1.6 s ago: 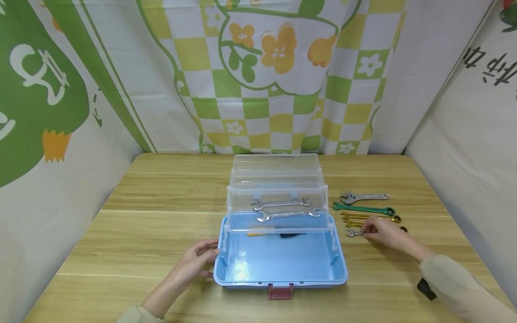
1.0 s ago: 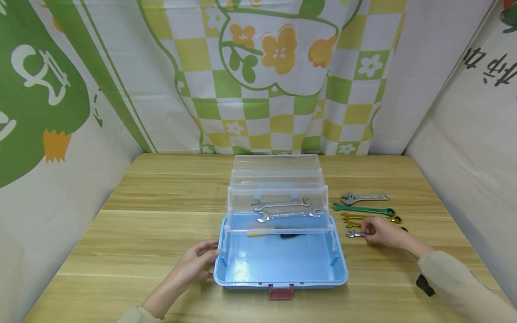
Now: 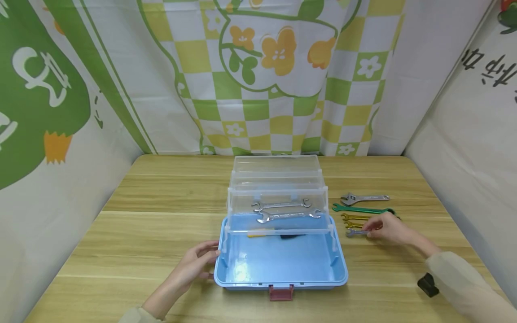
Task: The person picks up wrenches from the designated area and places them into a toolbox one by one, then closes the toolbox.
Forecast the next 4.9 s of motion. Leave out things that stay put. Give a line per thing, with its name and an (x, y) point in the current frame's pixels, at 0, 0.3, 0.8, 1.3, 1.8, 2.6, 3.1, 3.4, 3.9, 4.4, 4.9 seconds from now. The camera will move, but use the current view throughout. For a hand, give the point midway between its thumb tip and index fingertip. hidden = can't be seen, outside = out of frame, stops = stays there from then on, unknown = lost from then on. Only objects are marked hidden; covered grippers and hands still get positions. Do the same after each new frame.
small silver open-end wrench: (358, 233) (359, 227) (358, 217) (352, 207) (341, 202) (313, 201) (290, 206) (278, 211) (268, 217) (264, 222) (263, 224)
right hand: (355, 230) (357, 225) (357, 215) (349, 207) (339, 203) (310, 200) (288, 206) (278, 209) (268, 215) (266, 221) (263, 222)

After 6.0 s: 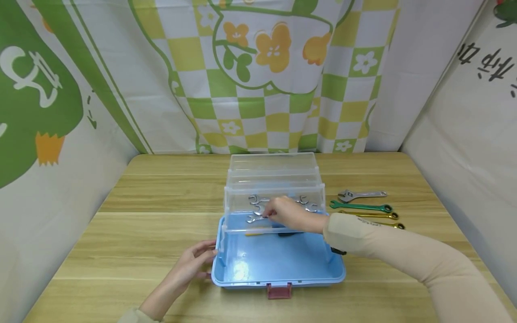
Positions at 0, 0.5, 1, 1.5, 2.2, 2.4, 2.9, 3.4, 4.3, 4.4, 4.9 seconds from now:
small silver open-end wrench: (258, 219) (259, 219) (270, 218) stops
right hand: (258, 216) (259, 216) (263, 216) (272, 215) (298, 213) (306, 212) (324, 210) (335, 213) (349, 215) stops

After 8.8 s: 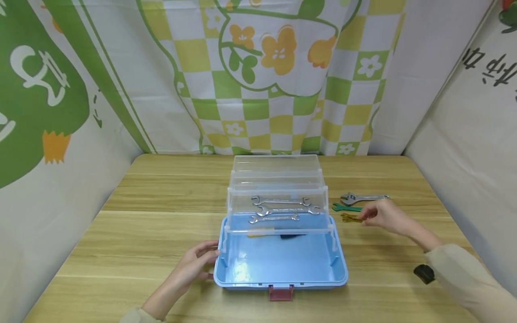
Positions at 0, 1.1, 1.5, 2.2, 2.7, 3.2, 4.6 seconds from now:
gold ratchet wrench: (355, 220) (334, 207) (318, 205) (291, 205) (277, 208) (275, 214) (286, 226)
right hand: (351, 220) (329, 209) (315, 207) (288, 206) (274, 209) (268, 214) (265, 223)

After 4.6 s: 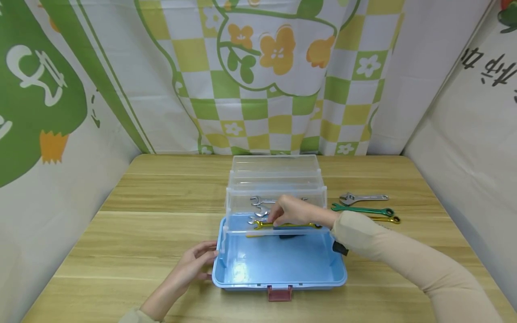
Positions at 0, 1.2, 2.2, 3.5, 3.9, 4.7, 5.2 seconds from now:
gold ratchet wrench: (383, 219) (383, 219) (383, 219) (383, 219) (383, 219) (383, 219) (354, 217)
right hand: (264, 223) (266, 223) (285, 215) (334, 215) (341, 216) (349, 216) (347, 215)

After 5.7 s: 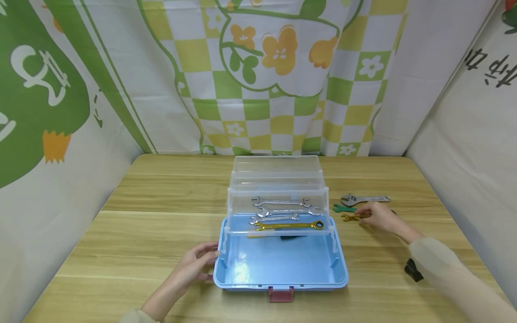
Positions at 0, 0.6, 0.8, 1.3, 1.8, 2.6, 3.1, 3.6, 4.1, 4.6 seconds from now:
gold ratchet wrench: (355, 218) (356, 217) (355, 217) (355, 218) (356, 218) (352, 212) (351, 200) (351, 189) (345, 178) (331, 172)
right hand: (347, 217) (346, 218) (346, 217) (346, 217) (347, 218) (347, 212) (346, 202) (345, 190) (339, 180) (326, 174)

